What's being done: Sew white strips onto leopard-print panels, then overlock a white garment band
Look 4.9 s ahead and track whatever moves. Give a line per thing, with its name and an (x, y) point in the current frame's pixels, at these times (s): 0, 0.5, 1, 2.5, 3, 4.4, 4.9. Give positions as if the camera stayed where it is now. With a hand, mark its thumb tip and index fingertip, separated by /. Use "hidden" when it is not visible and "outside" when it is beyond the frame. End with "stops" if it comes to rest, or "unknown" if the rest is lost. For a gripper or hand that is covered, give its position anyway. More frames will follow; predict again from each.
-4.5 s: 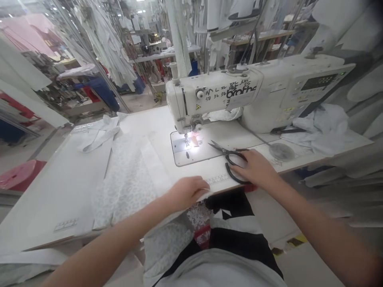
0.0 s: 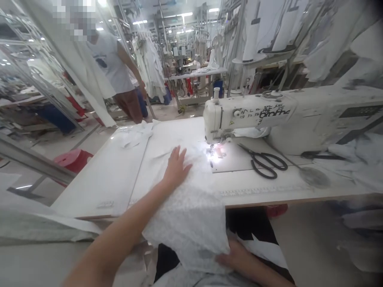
leopard-print panel: (189, 209) (175, 196) (187, 189) (181, 193) stops
white fabric strip: (263, 249) (263, 249) (239, 226) (214, 202) (212, 198) (230, 196) (289, 200)
left hand: (191, 165)/(189, 150) (206, 188)/(206, 176) (210, 168)/(210, 159) (212, 160)/(212, 161) (209, 156)/(209, 158) unknown
right hand: (219, 259)/(213, 249) (207, 223)/(205, 221) (248, 226)/(246, 221) (224, 235)/(223, 239) (222, 229)/(223, 237) unknown

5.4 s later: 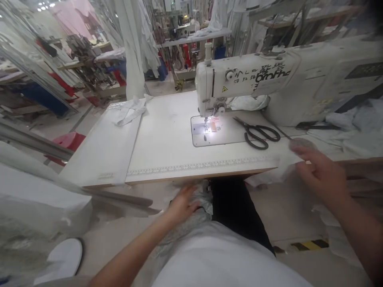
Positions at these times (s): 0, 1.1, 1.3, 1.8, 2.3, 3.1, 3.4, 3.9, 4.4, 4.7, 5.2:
leopard-print panel: (189, 214) (181, 165) (185, 166) (185, 163) (176, 159) (176, 166) stops
white fabric strip: (276, 171) (216, 206) (215, 200) (220, 206) (221, 200) (198, 164) (203, 159) (205, 177) stops
left hand: (201, 197)/(201, 187) (183, 133)/(184, 134) (187, 140)/(190, 140) (198, 134)/(194, 126) (152, 143)/(144, 139) (195, 128)/(198, 134) (202, 131)/(198, 134) stops
right hand: (298, 161)/(296, 164) (204, 187)/(204, 188) (204, 186)/(203, 180) (208, 183)/(206, 187) (226, 189)/(224, 194) (208, 193)/(213, 199) (215, 187)/(217, 192) (219, 196)/(223, 203) (213, 192)/(216, 202) (214, 188)/(212, 197) (213, 188)/(213, 199)

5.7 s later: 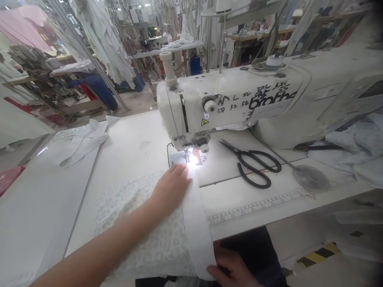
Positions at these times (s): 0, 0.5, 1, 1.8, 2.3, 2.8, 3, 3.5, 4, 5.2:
leopard-print panel: (150, 227) (149, 224) (148, 219) (145, 208) (146, 206) (144, 207) (141, 214) (142, 204) (141, 198) (144, 191)
white fabric strip: (197, 219) (196, 216) (197, 217) (197, 207) (199, 208) (199, 213) (197, 223) (191, 207) (190, 200) (191, 216)
left hand: (190, 179)/(190, 173) (191, 180)/(191, 165) (190, 184)/(191, 169) (182, 195)/(178, 174) (157, 197)/(155, 180) (181, 214)/(182, 196) (197, 235)/(199, 210) (188, 204)/(191, 184) (182, 172)/(185, 159) outside/(201, 284)
right hand: (211, 268)/(218, 278) (207, 261)/(217, 271) (208, 265)/(208, 271) (218, 272)/(216, 281) (222, 278)/outside outside/(214, 286) outside (207, 236)/(204, 247) (196, 190)/(195, 198) outside

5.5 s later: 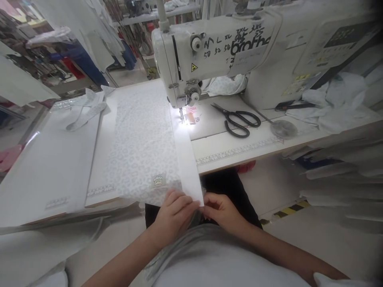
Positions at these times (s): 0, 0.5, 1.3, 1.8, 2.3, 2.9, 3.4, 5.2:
leopard-print panel: (145, 147) (144, 146) (140, 146) (139, 133) (139, 131) (139, 120) (139, 120) hidden
white fabric strip: (187, 159) (187, 157) (186, 161) (180, 140) (177, 129) (171, 114) (170, 113) hidden
left hand: (190, 208)/(201, 205) (192, 207)/(202, 204) (183, 178)/(186, 167) (178, 152)/(181, 140) (178, 144)/(181, 136) (175, 127)/(179, 124) (175, 130)/(183, 127) unknown
right hand: (197, 207)/(203, 213) (202, 207)/(204, 214) (204, 200)/(200, 206) (196, 168)/(195, 176) (190, 141)/(188, 149) (183, 125)/(184, 132) (184, 128)/(183, 131) (176, 138)/(169, 135)

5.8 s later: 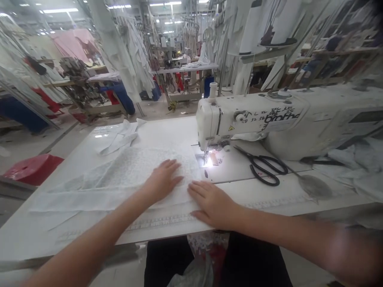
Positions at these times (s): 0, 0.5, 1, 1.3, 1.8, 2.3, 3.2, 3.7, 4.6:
black scissors: (263, 165) (263, 165) (263, 165) (263, 165) (263, 165) (263, 165) (261, 164) (243, 192) (240, 231)
leopard-print panel: (129, 177) (148, 158) (157, 151) (157, 151) (160, 149) (159, 152) (137, 161) (134, 164) (137, 189)
white fabric strip: (105, 199) (134, 174) (147, 166) (147, 167) (151, 165) (148, 165) (129, 175) (123, 180) (121, 219)
left hand: (178, 176)/(177, 165) (201, 152)/(197, 153) (202, 166)/(206, 161) (203, 165)/(206, 162) (203, 164)/(207, 161) (203, 166)/(209, 165) (204, 153)/(206, 150) (195, 164)/(191, 171) (207, 208)/(204, 209)
right hand: (190, 218)/(186, 193) (213, 179)/(209, 166) (215, 178)/(209, 166) (214, 177)/(209, 164) (214, 176)/(209, 163) (216, 182)/(210, 169) (270, 171)/(268, 166) (240, 205)/(240, 189) (233, 243)/(248, 234)

